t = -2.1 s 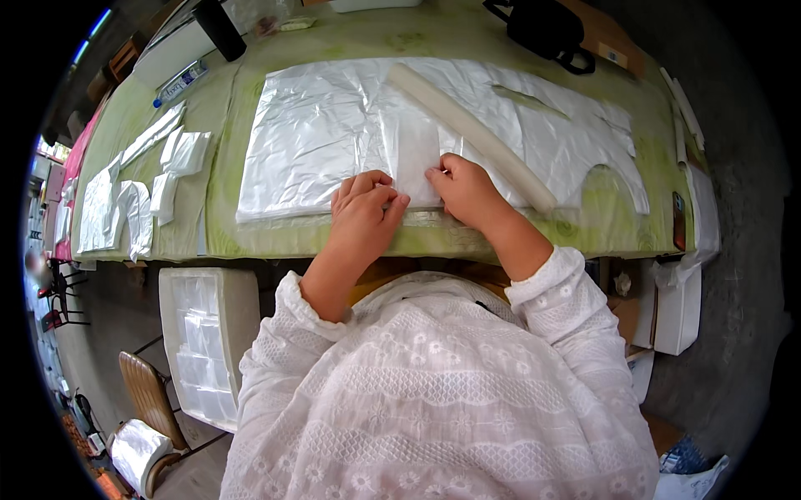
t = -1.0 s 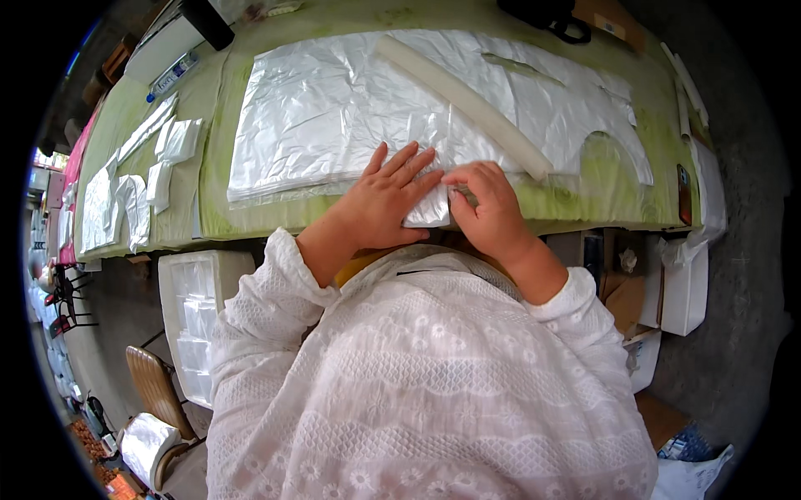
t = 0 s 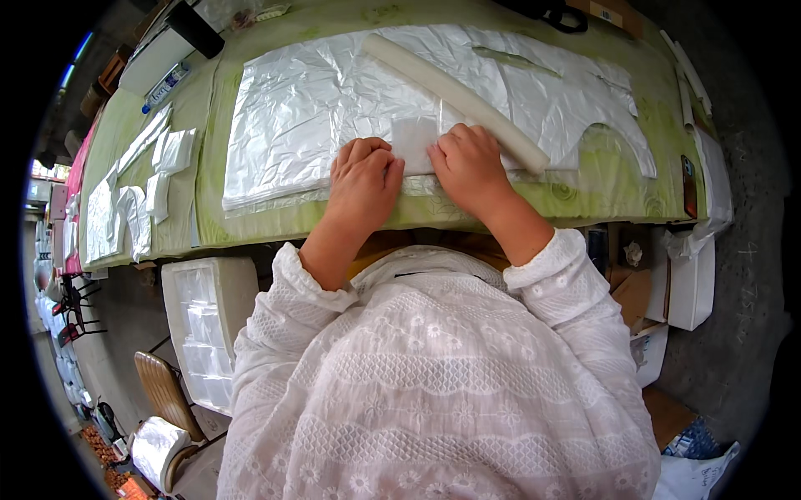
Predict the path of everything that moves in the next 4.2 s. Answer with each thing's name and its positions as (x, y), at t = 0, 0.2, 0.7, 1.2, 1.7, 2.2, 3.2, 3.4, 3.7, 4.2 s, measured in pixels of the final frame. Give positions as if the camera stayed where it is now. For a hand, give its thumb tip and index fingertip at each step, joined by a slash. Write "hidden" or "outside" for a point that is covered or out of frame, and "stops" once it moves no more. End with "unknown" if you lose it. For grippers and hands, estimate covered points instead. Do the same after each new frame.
cream rolling tube: (459, 96) (459, 96) (459, 96) (459, 96) (459, 96) (459, 96) (459, 96) (455, 104) (454, 123) (494, 125)
thin white plastic sheet: (414, 150) (414, 155) (412, 152) (391, 223) (378, 239) (178, 199) (172, 195) stops
thin white plastic sheet: (382, 104) (382, 104) (382, 104) (382, 104) (382, 104) (382, 104) (382, 104) (382, 104) (382, 104) (503, 106)
left hand: (397, 164)/(390, 162) (396, 159)/(387, 157) (426, 182)/(418, 132) (387, 229)/(397, 223) (368, 244)/(347, 220) (175, 201)/(177, 188) (195, 204)/(184, 191) (237, 187)/(228, 164) (448, 167)/(458, 132) (529, 165)/(537, 134)
right hand: (432, 152)/(443, 155) (429, 145)/(443, 150) (429, 143)/(425, 116) (411, 216)/(400, 178) (402, 215)/(399, 199) (406, 212)/(402, 204) (440, 189)/(431, 178) (505, 170)/(512, 141) (467, 212)/(483, 178) (546, 168)/(542, 160)

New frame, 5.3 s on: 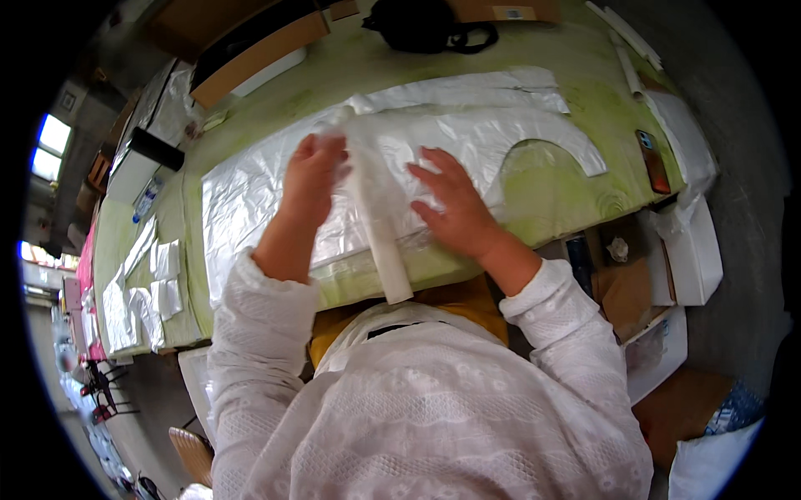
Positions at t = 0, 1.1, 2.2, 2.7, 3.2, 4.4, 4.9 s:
cream rolling tube: (374, 210) (327, 219) (282, 231) (239, 254) (206, 256) (314, 281) (303, 255)
thin white plastic sheet: (357, 169) (325, 182) (292, 194) (257, 220) (220, 224) (338, 218) (321, 186)
left hand: (338, 142)/(335, 137) (354, 210)/(347, 193) (316, 222)/(325, 206) (264, 282)/(255, 250) (225, 264)/(199, 246) (352, 321)/(308, 277) (329, 302)/(294, 267)
right hand: (416, 205)/(412, 170) (362, 229)/(356, 209) (304, 263)/(292, 250) (341, 270)/(332, 263) (338, 275)/(332, 268) (339, 281)/(340, 285) (337, 295)/(335, 303)

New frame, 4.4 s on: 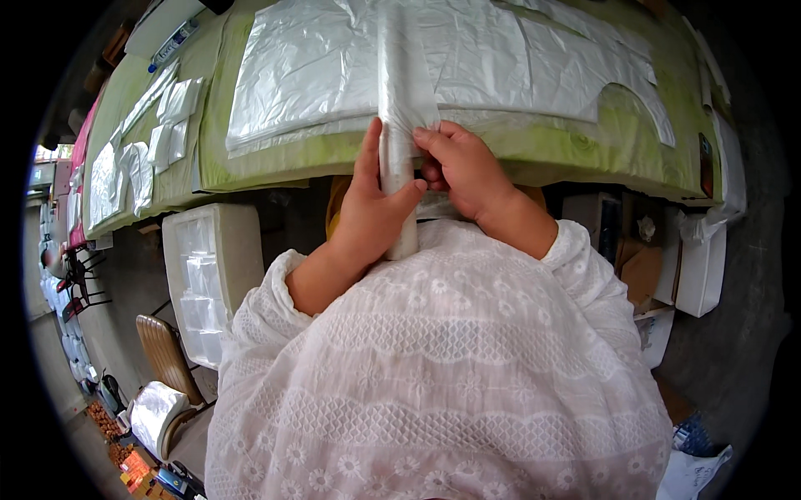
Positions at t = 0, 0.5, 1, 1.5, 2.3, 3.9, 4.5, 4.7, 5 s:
cream rolling tube: (397, 119) (396, 89) (406, 88) (521, 148) (479, 40) stops
thin white plastic sheet: (402, 87) (395, 21) (374, 23) (372, 40) (389, 106) (381, 64) (382, 80) (391, 89) (401, 117)
left hand: (418, 183)/(375, 122) (403, 150)/(361, 107) (388, 25)/(346, 1) (377, 22)/(372, 14) (396, 148)/(399, 141) (391, 123)/(369, 82) (424, 124)/(398, 62) (421, 132)/(396, 69) (412, 164)/(395, 97)
right hand: (419, 133)/(413, 140) (416, 145)/(402, 158) (434, 166)/(435, 147) (556, 242)/(557, 198) (488, 103)/(469, 57) (401, 70)/(415, 80) (412, 92)/(420, 76) (421, 115)/(420, 100) (446, 134)/(434, 116)

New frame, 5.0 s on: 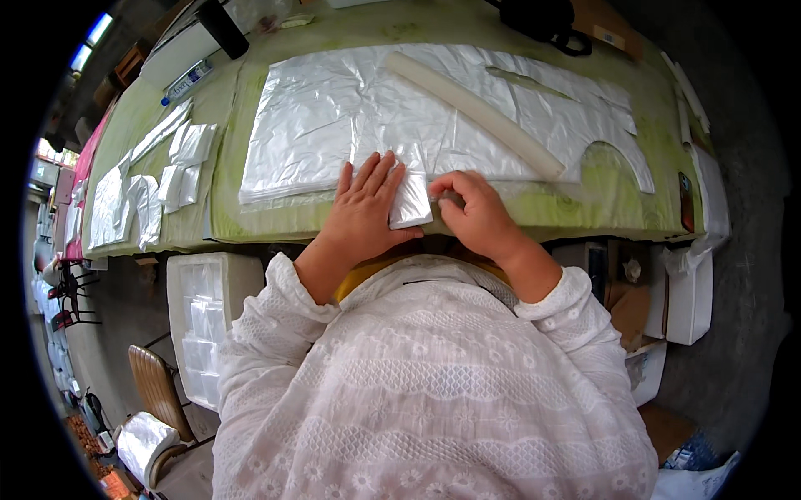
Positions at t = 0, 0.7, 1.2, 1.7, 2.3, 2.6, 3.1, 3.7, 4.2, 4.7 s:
cream rolling tube: (478, 110) (478, 110) (478, 110) (478, 110) (478, 110) (478, 110) (478, 110) (486, 132) stops
thin white plastic sheet: (409, 194) (400, 152) (403, 156) (390, 226) (245, 201) (186, 189) (190, 181) stops
thin white plastic sheet: (436, 119) (436, 119) (436, 119) (436, 119) (436, 119) (436, 119) (436, 119) (436, 119) (494, 133) (479, 134)
left hand: (413, 230)/(398, 166) (383, 169)/(375, 169) (410, 183)/(405, 139) (382, 236)/(396, 230) (240, 200)/(233, 193) (183, 182)/(185, 173) (206, 180)/(200, 171) (405, 165)/(410, 131) (518, 165)/(527, 140) (539, 152)/(531, 150)
right hand: (444, 202)/(434, 186) (420, 162)/(427, 164) (422, 161)/(418, 133) (413, 220)/(404, 193) (416, 221)/(411, 206) (413, 224)/(408, 215) (414, 227)/(408, 219) (498, 208)/(518, 178) (534, 191)/(536, 187) (534, 198)/(537, 195)

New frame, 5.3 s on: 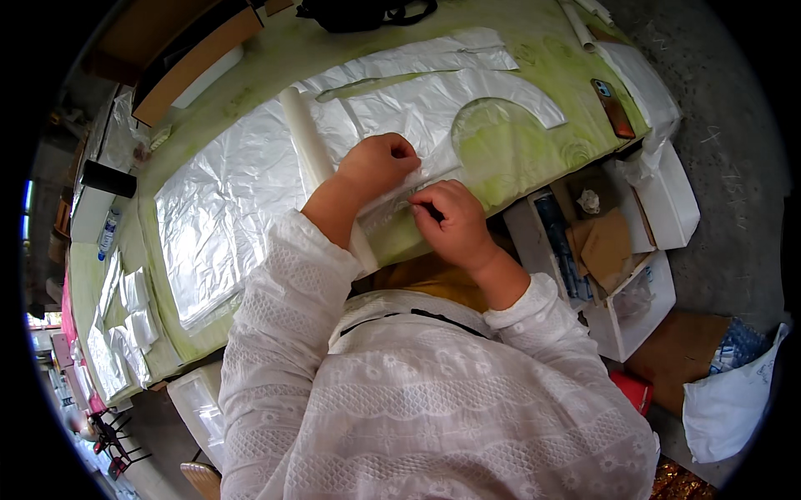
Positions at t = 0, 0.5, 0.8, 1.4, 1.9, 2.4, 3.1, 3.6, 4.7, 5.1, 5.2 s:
cream rolling tube: (323, 179) (323, 179) (323, 179) (323, 179) (323, 179) (323, 179) (323, 179) (289, 195) (272, 204) stops
thin white plastic sheet: (363, 152) (362, 153) (360, 151) (360, 150) (363, 141) (323, 139) (292, 186) (263, 193) (250, 196) stops
left hand: (421, 173)/(411, 161) (415, 163)/(408, 158) (413, 159)/(404, 155) (413, 153)/(407, 151) (400, 142)/(402, 146) (302, 107)/(295, 99) (300, 193)/(294, 166) (303, 172)/(289, 144) (284, 221)/(288, 198) (291, 217)/(287, 194) (292, 216)/(287, 193)
right hand: (419, 208)/(419, 201) (417, 209)/(419, 203) (429, 200)/(429, 185) (450, 151)/(449, 134) (434, 144)/(431, 130) (429, 125)/(423, 91) (433, 122)/(430, 112) (321, 241)/(312, 229) (400, 82)/(412, 47) (340, 123)/(358, 86) (347, 117)/(371, 83)

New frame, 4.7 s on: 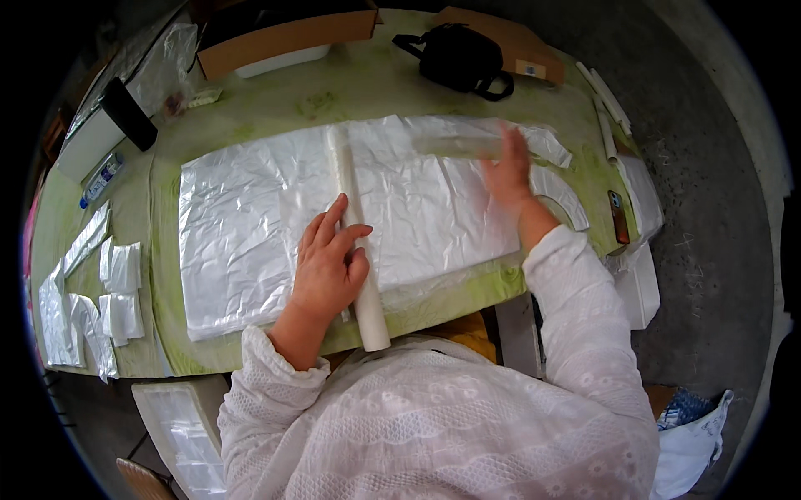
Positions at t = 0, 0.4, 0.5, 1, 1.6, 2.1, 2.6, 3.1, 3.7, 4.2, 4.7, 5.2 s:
cream rolling tube: (355, 235) (354, 235) (354, 234) (353, 238) (347, 239) (330, 246) (266, 250) (197, 248) (244, 250) (348, 255) (363, 270) (462, 251)
thin white plastic sheet: (313, 212) (310, 215) (309, 216) (305, 218) (292, 222) (275, 220) (245, 224) (195, 220) (227, 206) (320, 205) stops
left hand: (352, 253)/(362, 231) (360, 252)/(362, 227) (360, 250)/(362, 226) (356, 245)/(354, 221) (333, 240)/(327, 211) (316, 226)/(331, 230) (261, 259)/(254, 246) (215, 255)/(189, 222) (234, 225)/(218, 200) (338, 211)/(319, 176) (317, 181)/(289, 155) (323, 185)/(325, 179)
right hand: (475, 153)/(496, 126) (412, 169)/(435, 139) (419, 166)/(446, 140) (376, 207)/(380, 172) (357, 222)/(357, 177) (329, 296)/(325, 289) (327, 344)/(318, 344) (355, 336)/(350, 333) (355, 334)/(344, 300) (377, 333)/(374, 286) (421, 348)/(408, 301) (514, 332)/(507, 294)

